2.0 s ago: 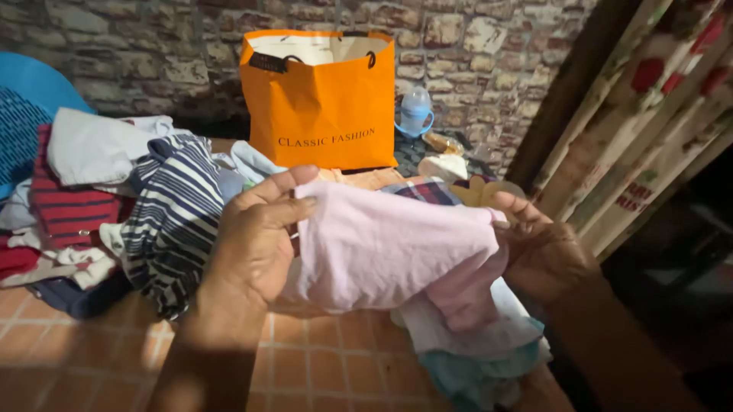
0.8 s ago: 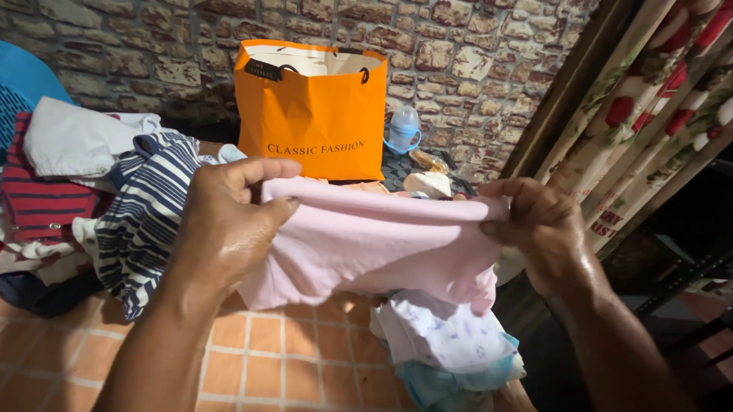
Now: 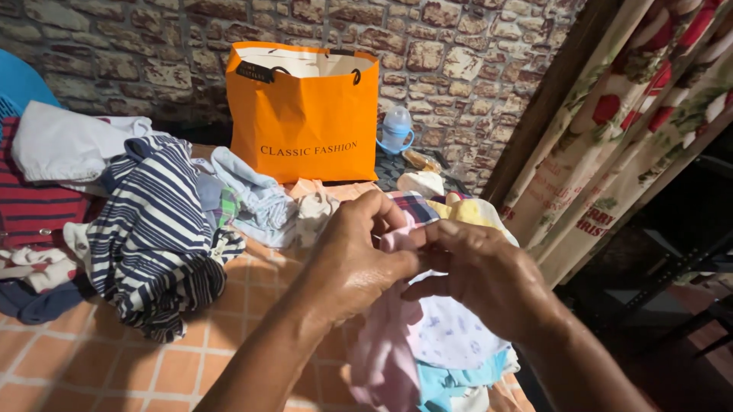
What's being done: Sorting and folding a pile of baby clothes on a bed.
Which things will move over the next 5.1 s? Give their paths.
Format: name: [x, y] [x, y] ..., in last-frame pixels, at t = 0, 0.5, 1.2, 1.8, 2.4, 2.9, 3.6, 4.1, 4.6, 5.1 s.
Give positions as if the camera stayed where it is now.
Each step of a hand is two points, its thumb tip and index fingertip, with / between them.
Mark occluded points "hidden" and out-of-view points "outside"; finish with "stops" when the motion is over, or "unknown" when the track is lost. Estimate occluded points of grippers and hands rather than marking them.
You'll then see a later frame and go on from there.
pink baby shorts: [384, 338] [387, 325] [375, 339] [373, 346] [405, 359] stops
navy and white striped baby garment: [155, 235] [155, 235] [155, 202] [248, 263] [327, 285] [327, 292] [333, 279] [359, 280] [351, 258] [371, 149]
left hand: [411, 253]/[404, 236] [385, 242]/[389, 216] [187, 222]/[144, 192] [266, 238]/[252, 248] [310, 263]/[321, 237] [305, 249]/[304, 230] [312, 240]/[311, 195] [362, 230]/[369, 191] [353, 183]/[357, 156] [265, 222]/[264, 221]
right hand: [448, 225]/[410, 243] [423, 260]/[422, 243] [384, 339]/[394, 292] [387, 337]/[392, 297] [389, 283]/[365, 275] [387, 306]/[371, 276] [435, 250]/[410, 213] [420, 211]/[406, 187] [405, 178]/[397, 172] [433, 10]/[431, 13]

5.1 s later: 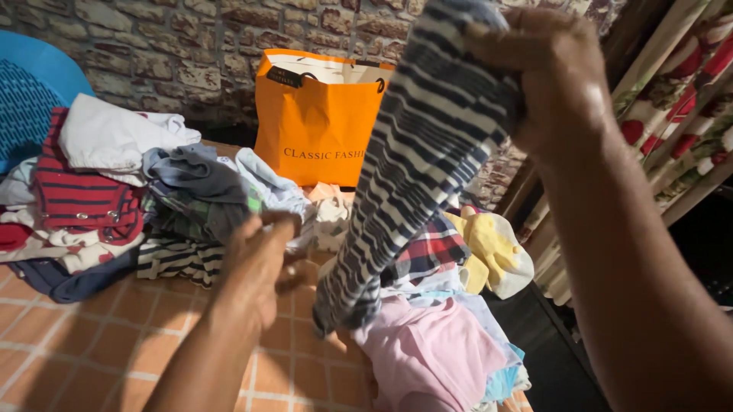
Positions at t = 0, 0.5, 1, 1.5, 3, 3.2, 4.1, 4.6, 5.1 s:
navy and white striped baby garment: [418, 160] [312, 155] [230, 355] [251, 312] [260, 348] [260, 349] [272, 315] [278, 328] [458, 269]
left hand: [295, 223]/[293, 222] [296, 257]/[331, 259] [241, 271]/[269, 262] [225, 291]/[253, 285] [245, 358]/[245, 327] [242, 360]/[228, 338] [214, 316]/[164, 289] [234, 332]/[210, 329] [410, 269]/[417, 251]
right hand: [478, 34]/[475, 36] [315, 27]/[319, 13] [272, 328]/[244, 312] [294, 386]/[269, 378] [296, 376]/[296, 298] [302, 391]/[270, 356] [303, 293]/[301, 265] [313, 293]/[303, 276] [505, 195]/[483, 170]

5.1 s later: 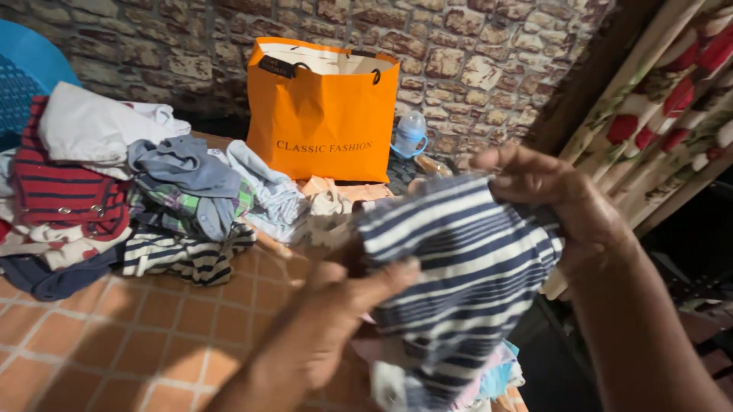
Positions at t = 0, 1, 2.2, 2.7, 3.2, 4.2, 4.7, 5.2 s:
navy and white striped baby garment: [458, 275] [414, 329] [424, 362] stops
cream baby garment with blue print: [328, 214] [335, 211] [328, 251] [407, 235] [443, 300] [436, 289] [421, 295] [428, 293]
pale blue patterned baby pants: [252, 169] [252, 169] [252, 169] [252, 169] [252, 169] [252, 169] [277, 228] [294, 219]
pale blue patterned baby pants: [278, 212] [278, 212] [278, 212] [278, 212] [278, 212] [297, 208] [290, 313] [294, 309]
left hand: [408, 273]/[415, 253] [324, 235]/[321, 221] [313, 224]/[314, 190] [381, 211]/[382, 158] [393, 259]/[386, 236] [294, 239]/[291, 232] [276, 341]/[274, 347] [279, 237]/[271, 236]
right hand: [506, 195]/[483, 169] [411, 311]/[419, 280] [428, 262]/[432, 238] [462, 228]/[455, 218] [486, 239]/[475, 229] [414, 313]/[414, 289] stops

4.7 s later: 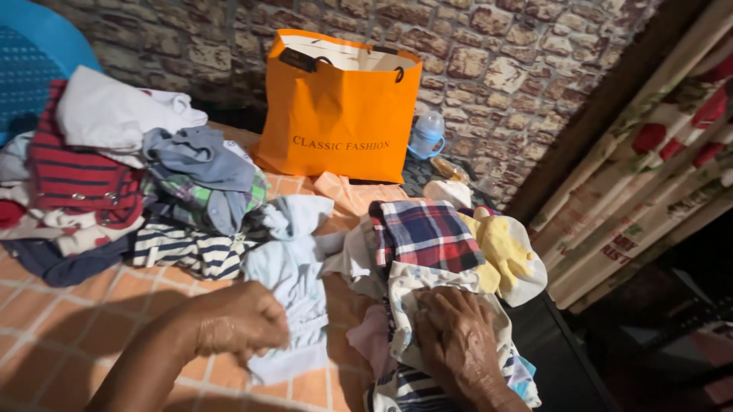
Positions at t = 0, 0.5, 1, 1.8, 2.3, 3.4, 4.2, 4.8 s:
cream baby garment with blue print: [435, 309] [445, 308] [460, 333] stops
pale blue patterned baby pants: [286, 229] [302, 218] [343, 193] [422, 204] [395, 218] [418, 250] [449, 162] [399, 311]
left hand: [278, 342]/[276, 348] [288, 234]/[280, 232] [361, 151]/[366, 147] [375, 154]/[386, 151] [342, 115]/[352, 99] [467, 127]/[475, 106] [404, 264]/[416, 232] [397, 270]/[429, 251]
right hand: [420, 318]/[418, 297] [426, 319]/[422, 301] [411, 267]/[409, 238] [507, 197]/[495, 198] [499, 205]/[496, 174] [565, 96]/[505, 137] [496, 112]/[497, 62] [410, 272]/[394, 219]

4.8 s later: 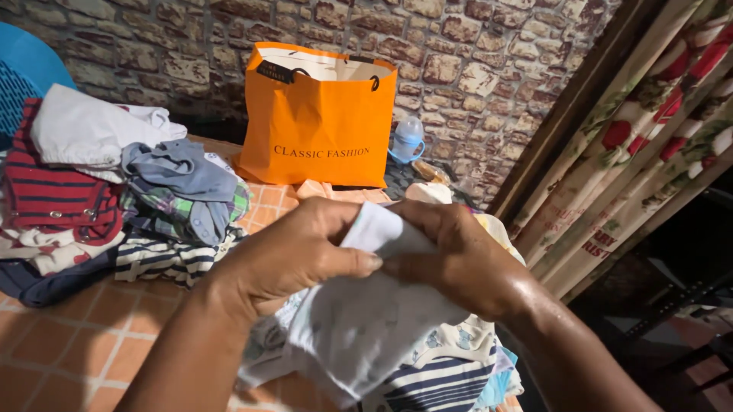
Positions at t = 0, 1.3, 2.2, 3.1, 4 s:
pale blue patterned baby pants: [372, 303] [404, 302] [421, 322] stops
pale blue patterned baby pants: [269, 341] [268, 283] [378, 315] [384, 318] [395, 296]
left hand: [373, 268]/[403, 248] [311, 329]/[305, 302] [397, 258]/[396, 274] [391, 271]/[381, 261] [364, 259]/[365, 251]
right hand: [386, 269]/[370, 220] [367, 329]/[378, 284] [392, 299]/[388, 262] [412, 286]/[414, 272] [432, 269]/[427, 270]

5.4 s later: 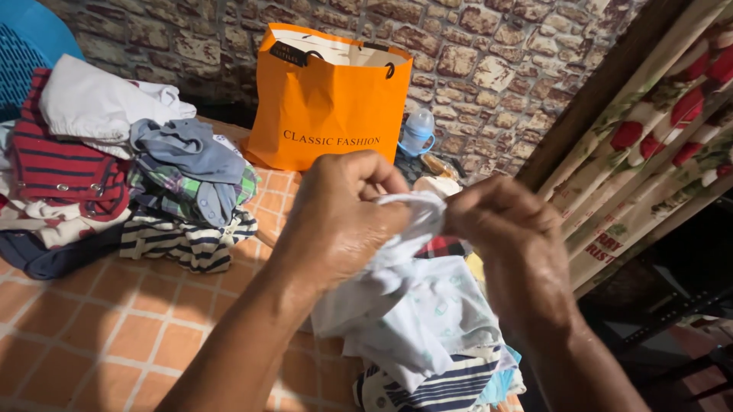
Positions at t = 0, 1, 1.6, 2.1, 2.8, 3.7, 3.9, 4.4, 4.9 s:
pale blue patterned baby pants: [384, 257] [443, 234] [405, 253] [400, 272] [388, 276] [405, 257] [431, 250] [385, 322] [379, 320]
left hand: [421, 209]/[405, 205] [431, 262]/[434, 240] [450, 218]/[459, 200] [429, 222]/[450, 205] [417, 221]/[395, 205] [370, 291]/[389, 263] [395, 302]/[422, 264] [407, 296]/[418, 272] [380, 272]/[402, 245]
right hand: [461, 227]/[457, 223] [493, 210]/[483, 200] [495, 179]/[465, 164] [455, 196]/[424, 176] [453, 221]/[430, 221] [494, 184]/[487, 176] [526, 137]/[521, 116] [449, 197]/[447, 160] [395, 268]/[376, 226]

